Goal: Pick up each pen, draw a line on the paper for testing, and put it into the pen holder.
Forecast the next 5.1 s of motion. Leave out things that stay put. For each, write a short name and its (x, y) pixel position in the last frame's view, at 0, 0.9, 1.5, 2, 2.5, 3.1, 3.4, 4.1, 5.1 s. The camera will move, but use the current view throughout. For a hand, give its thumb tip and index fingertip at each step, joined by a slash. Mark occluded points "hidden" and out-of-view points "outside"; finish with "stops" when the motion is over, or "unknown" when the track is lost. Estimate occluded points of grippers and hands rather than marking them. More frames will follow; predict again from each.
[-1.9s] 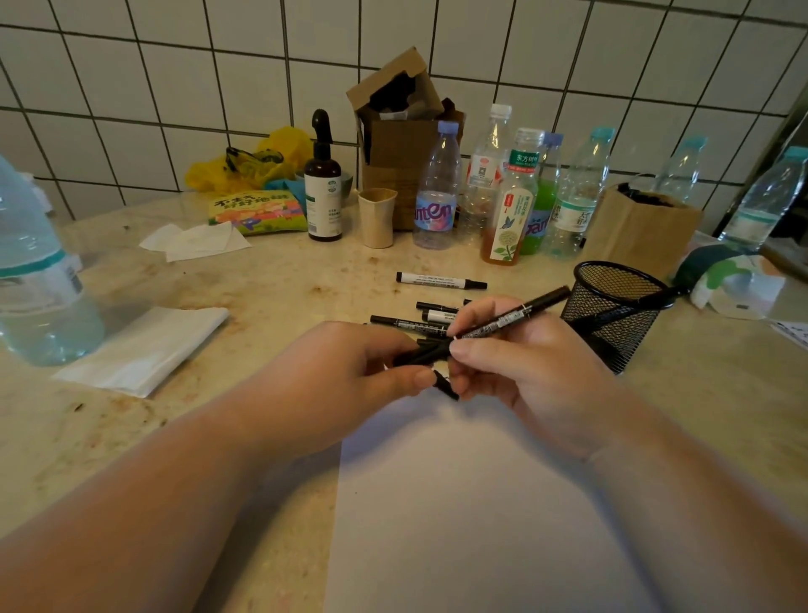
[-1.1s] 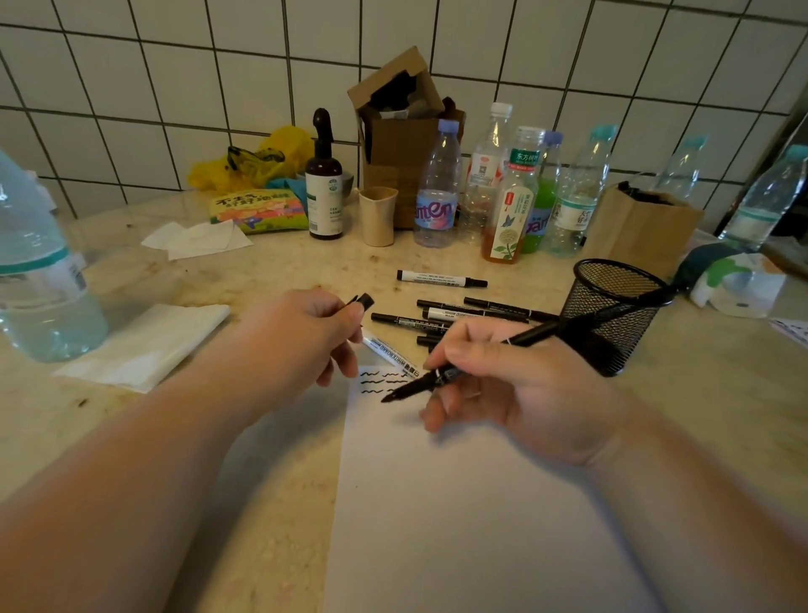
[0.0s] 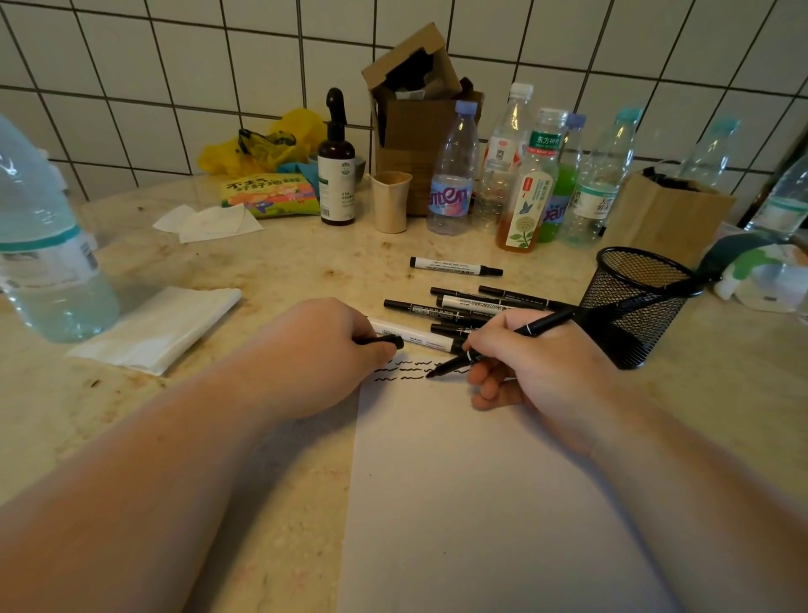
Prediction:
black twin-tip marker: (502, 343) (524, 319) (497, 319) (495, 323) (502, 303) (697, 233) (686, 242) hidden hidden
white marker with black cap: (423, 339) (423, 339) (423, 339) (423, 339) (423, 339) (423, 339) (423, 339) (448, 337) (450, 316)
left hand: (395, 335)/(364, 372) (406, 342)/(409, 355) (422, 331)/(428, 338) (427, 324)/(429, 358) (433, 313)/(441, 329) (428, 348)/(434, 349) (427, 350)/(432, 354) (416, 332)/(419, 349) (451, 342)/(432, 373)
right hand: (470, 335)/(464, 352) (494, 298)/(485, 319) (483, 313)/(474, 313) (505, 290)/(469, 316) (507, 265)/(472, 293) (692, 215)/(671, 206) (683, 226)/(666, 210) (464, 350)/(447, 332) (461, 307)/(449, 308)

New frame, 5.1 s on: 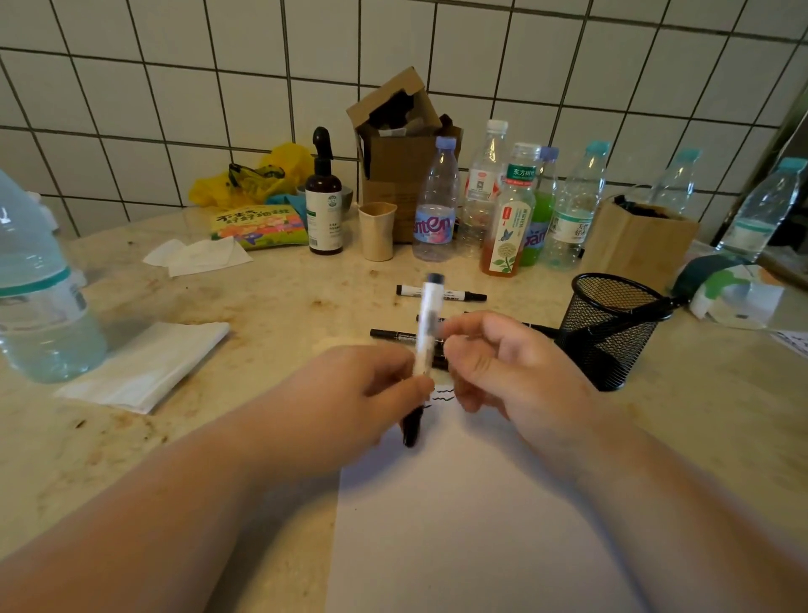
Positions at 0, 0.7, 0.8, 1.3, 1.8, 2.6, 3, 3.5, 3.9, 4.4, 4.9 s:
white marker with black cap: (424, 354) (491, 356) (525, 353) (498, 367) (493, 370) (510, 349) (474, 354) (478, 363) (589, 268) (648, 270) (620, 299)
left hand: (433, 372)/(416, 403) (423, 376)/(412, 406) (406, 391)/(388, 426) (390, 356)/(385, 372) (392, 377)/(379, 396) (399, 376)/(401, 378) (413, 371)/(419, 382) (419, 381)/(419, 416) (399, 354)/(398, 365) (399, 372)/(396, 396) (399, 371)/(399, 395)
right hand: (440, 340)/(430, 340) (460, 343)/(470, 369) (500, 337)/(513, 361) (460, 365)/(460, 387) (453, 369)/(456, 387) (467, 335)/(469, 353) (465, 335)/(449, 347) (461, 354)/(465, 371) (585, 258)/(565, 245) (645, 240)/(626, 255) (508, 343)/(507, 343)

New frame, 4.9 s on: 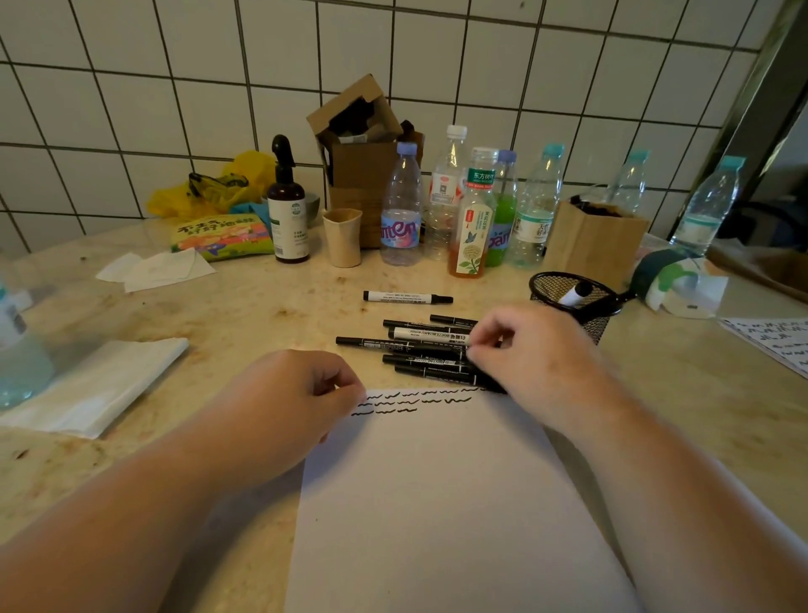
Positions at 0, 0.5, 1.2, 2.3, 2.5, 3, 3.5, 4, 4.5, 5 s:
black twin-tip marker: (436, 363) (436, 363) (431, 337) (472, 388) (471, 403) (504, 380) (491, 386) (505, 383) (501, 366) (458, 381)
left hand: (361, 378)/(362, 402) (364, 379)/(361, 402) (373, 389)/(374, 407) (418, 405)/(419, 408) (419, 418)/(404, 447) (370, 389)/(355, 406) (369, 398)/(341, 427) (367, 396)/(337, 429) (372, 383)/(373, 400) (389, 389)/(392, 400)
right hand: (469, 345)/(467, 345) (469, 377)/(462, 371) (466, 346)/(465, 353) (445, 360)/(448, 387) (451, 386)/(457, 410) (474, 362)/(468, 382) (459, 373)/(458, 395) (472, 373)/(471, 393) (495, 341)/(461, 358) (464, 373)/(448, 374)

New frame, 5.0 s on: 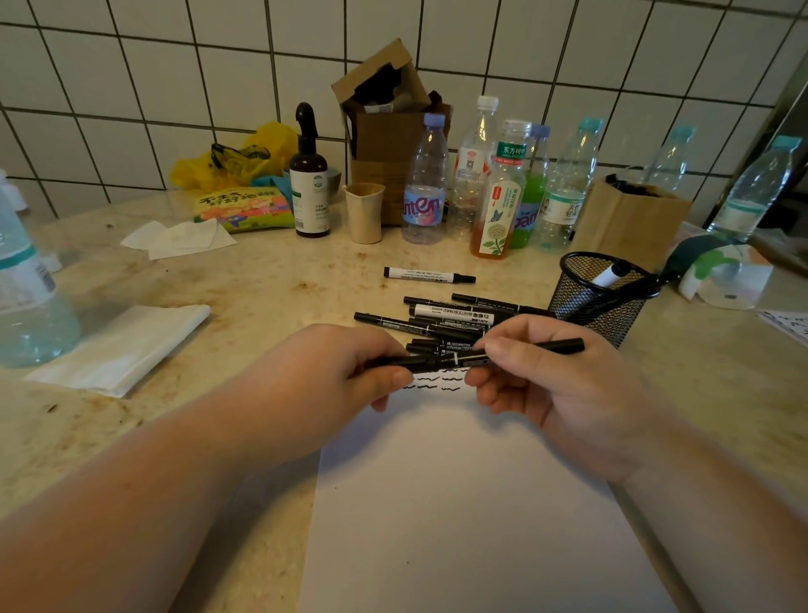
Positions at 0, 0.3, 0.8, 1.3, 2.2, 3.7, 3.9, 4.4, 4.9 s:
black twin-tip marker: (486, 356) (481, 366) (541, 311) (653, 281) (614, 293) stops
black twin-tip marker: (452, 353) (452, 353) (452, 353) (452, 353) (476, 364) (545, 354) (541, 357) (547, 357) (539, 340)
left hand: (412, 363)/(414, 374) (411, 375)/(408, 393) (422, 358)/(423, 346) (411, 344)/(408, 362) (405, 344)/(401, 366) (402, 375)/(364, 404) (402, 377)/(371, 404) (401, 378)/(368, 406) (413, 377)/(409, 376)
right hand: (493, 348)/(475, 349) (480, 361)/(469, 364) (563, 284)/(525, 298) (649, 256)/(632, 250) (497, 367)/(494, 361) (518, 343)/(507, 357) (510, 348)/(507, 364) (516, 348)/(512, 365) (527, 319)/(496, 336)

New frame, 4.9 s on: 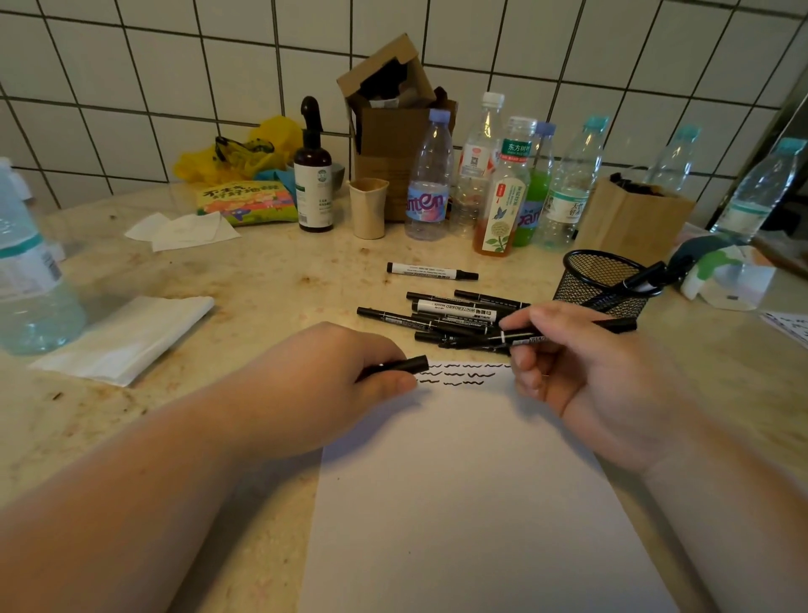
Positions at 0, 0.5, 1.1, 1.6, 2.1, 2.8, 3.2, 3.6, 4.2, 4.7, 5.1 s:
black twin-tip marker: (543, 335) (493, 354) (496, 358) (668, 258) (648, 278) hidden hidden hidden hidden hidden hidden
black twin-tip marker: (454, 340) (454, 340) (454, 340) (454, 340) (454, 340) (491, 356) (523, 323) (508, 354) (576, 339) (567, 352) (566, 353)
left hand: (416, 371)/(412, 371) (425, 368)/(429, 362) (427, 367)/(427, 393) (419, 361)/(412, 370) (412, 364)/(408, 377) (416, 368)/(407, 383) (427, 371)/(422, 375) (450, 377)/(452, 366) (404, 338)/(386, 367) (402, 367)/(374, 395) (403, 366)/(372, 397)
right hand: (531, 315)/(500, 331) (510, 343)/(486, 346) (501, 343)/(480, 348) (667, 247)/(644, 234) (649, 259)/(677, 211) (500, 356)/(498, 351) (499, 341)/(494, 326) (508, 317)/(476, 344) (538, 317)/(528, 343) (532, 347)/(525, 358) (531, 348)/(524, 361)

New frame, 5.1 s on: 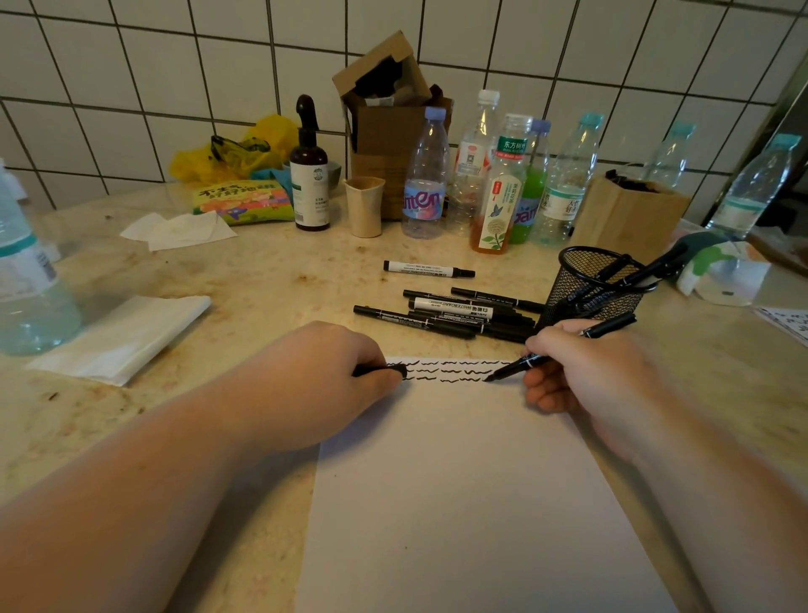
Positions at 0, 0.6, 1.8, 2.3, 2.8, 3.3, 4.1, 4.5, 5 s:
black twin-tip marker: (561, 349) (578, 334) (486, 352) (657, 270) (631, 275) hidden hidden hidden hidden
black twin-tip marker: (414, 321) (414, 321) (414, 321) (414, 321) (414, 321) (414, 321) (419, 328) (550, 308) (512, 355)
left hand: (400, 363)/(369, 395) (403, 361)/(385, 387) (430, 361)/(429, 371) (422, 343)/(429, 351) (420, 339)/(427, 350) (402, 371)/(385, 391) (406, 370)/(390, 391) (408, 376)/(393, 391) (447, 374)/(439, 399)
right hand: (527, 345)/(520, 357) (541, 319)/(533, 334) (493, 337)/(467, 341) (650, 252)/(641, 244) (653, 246)/(684, 214) (492, 355)/(472, 334) (455, 337)/(455, 350) (493, 348)/(489, 332) (489, 321)/(449, 339)

